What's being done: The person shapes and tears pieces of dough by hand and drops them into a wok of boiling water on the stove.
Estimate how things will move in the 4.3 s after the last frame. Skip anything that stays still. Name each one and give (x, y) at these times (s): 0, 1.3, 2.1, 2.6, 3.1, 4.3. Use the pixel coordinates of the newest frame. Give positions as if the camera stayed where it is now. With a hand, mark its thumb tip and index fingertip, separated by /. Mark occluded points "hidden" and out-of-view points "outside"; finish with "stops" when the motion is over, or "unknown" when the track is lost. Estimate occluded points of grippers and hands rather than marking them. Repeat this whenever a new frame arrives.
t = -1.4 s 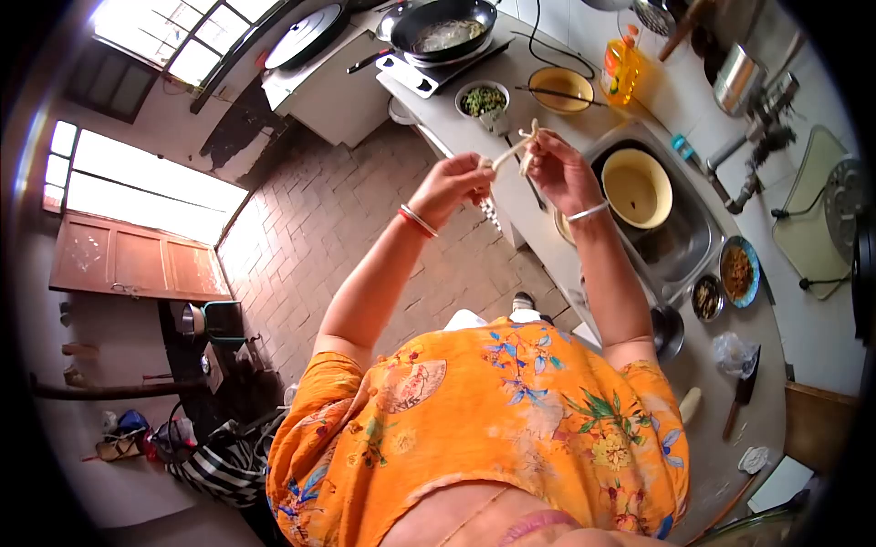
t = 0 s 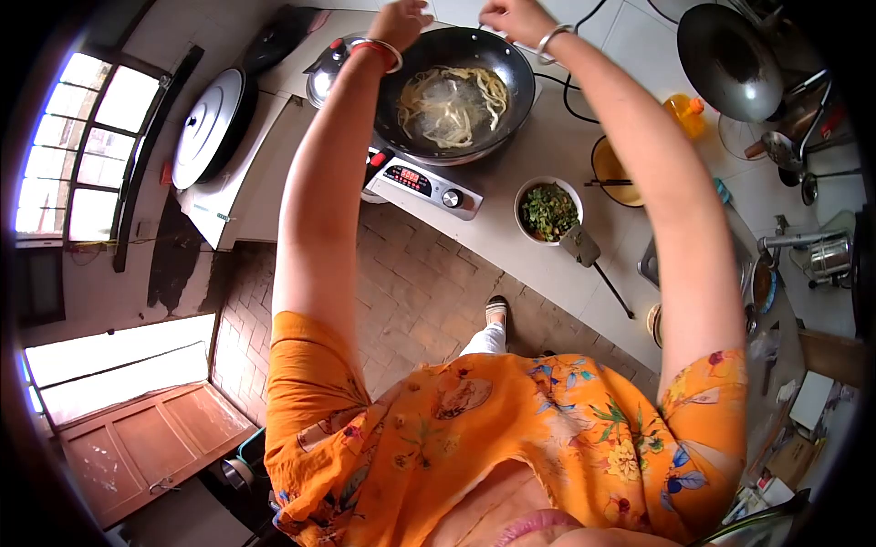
left hand: (432, 17)/(428, 8) (729, 457)/(721, 460) (753, 438)/(757, 430) (750, 430)/(751, 427) (760, 443)/(762, 437) (749, 450)/(747, 450)
right hand: (473, 28)/(477, 22) (704, 472)/(699, 471) (744, 452)/(742, 450) (757, 454)/(758, 453) (753, 451)/(754, 450) (753, 440)/(753, 440)

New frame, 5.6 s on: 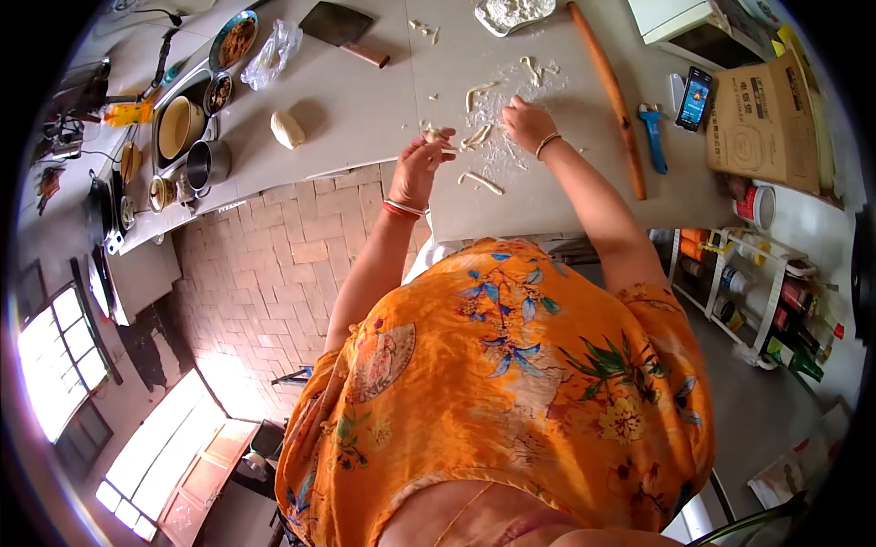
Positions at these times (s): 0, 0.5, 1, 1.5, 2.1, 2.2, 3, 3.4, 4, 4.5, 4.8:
bunch of dough strips: (437, 137) (440, 157) (471, 164) (488, 149) (446, 139) (442, 138) (501, 134) (507, 133) (431, 102) hidden hidden
left hand: (434, 144)/(447, 143) (448, 163)/(450, 154) (478, 166)/(480, 160) (487, 146)/(495, 155) (454, 138)/(454, 132) (453, 142)/(454, 134) (498, 144)/(504, 140) (502, 143)/(505, 142) (440, 110)/(444, 95) (475, 76)/(472, 77) (476, 76)/(472, 76)
right hand: (510, 124)/(510, 117) (494, 133)/(488, 131) (493, 131)/(495, 130) (495, 145)/(498, 145) (507, 151)/(509, 145) (498, 149)/(500, 143) (507, 134)/(504, 129) (533, 107)/(528, 109) (553, 52)/(554, 56) (529, 53)/(538, 53) (530, 59)/(533, 65)

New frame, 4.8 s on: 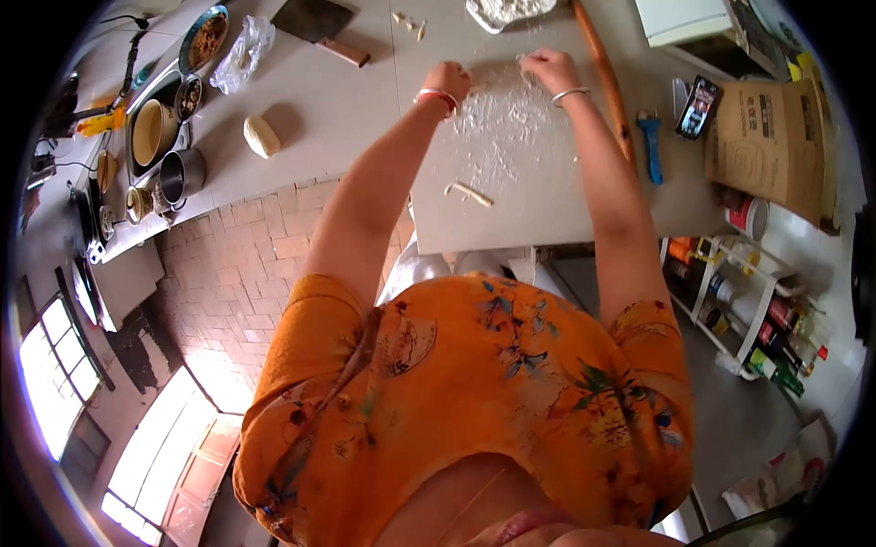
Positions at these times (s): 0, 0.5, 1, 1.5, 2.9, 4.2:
bunch of dough strips: hidden hidden (422, 86) (391, 154) (144, 325) hidden
folded dough strip: (526, 68) (513, 183) hidden hidden hidden hidden
left hand: (466, 77)/(461, 76) (471, 90)/(462, 88) (427, 76)/(429, 77) (390, 145)/(398, 139) (139, 326)/(143, 321) (66, 180)/(64, 172)
right hand: (526, 62)/(529, 67) (519, 186)/(521, 185) (495, 190)/(499, 190) (480, 190)/(484, 188) (141, 317)/(143, 316) (62, 179)/(63, 169)

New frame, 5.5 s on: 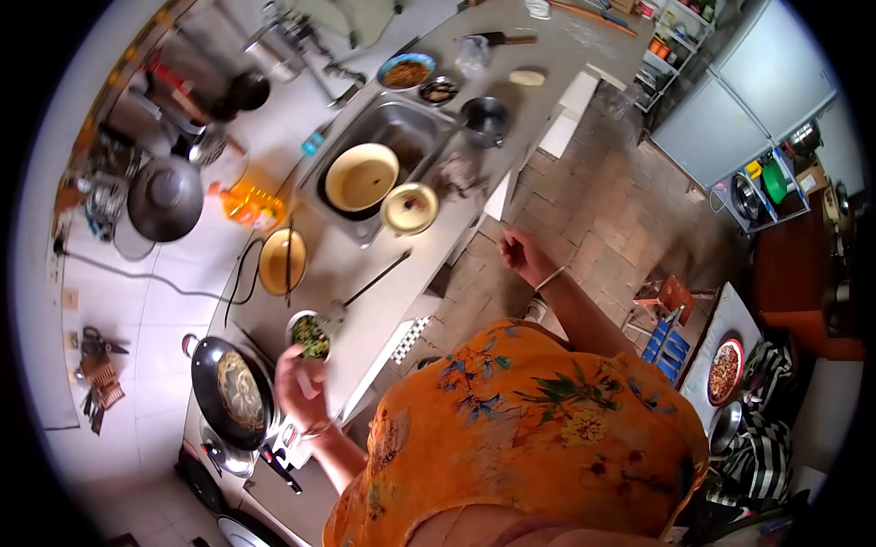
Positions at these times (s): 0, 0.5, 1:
left hand: (284, 360)/(302, 346) (564, 111)/(569, 110) outside
right hand: (506, 229)/(508, 244) (640, 130)/(640, 138) (655, 43)/(655, 47)

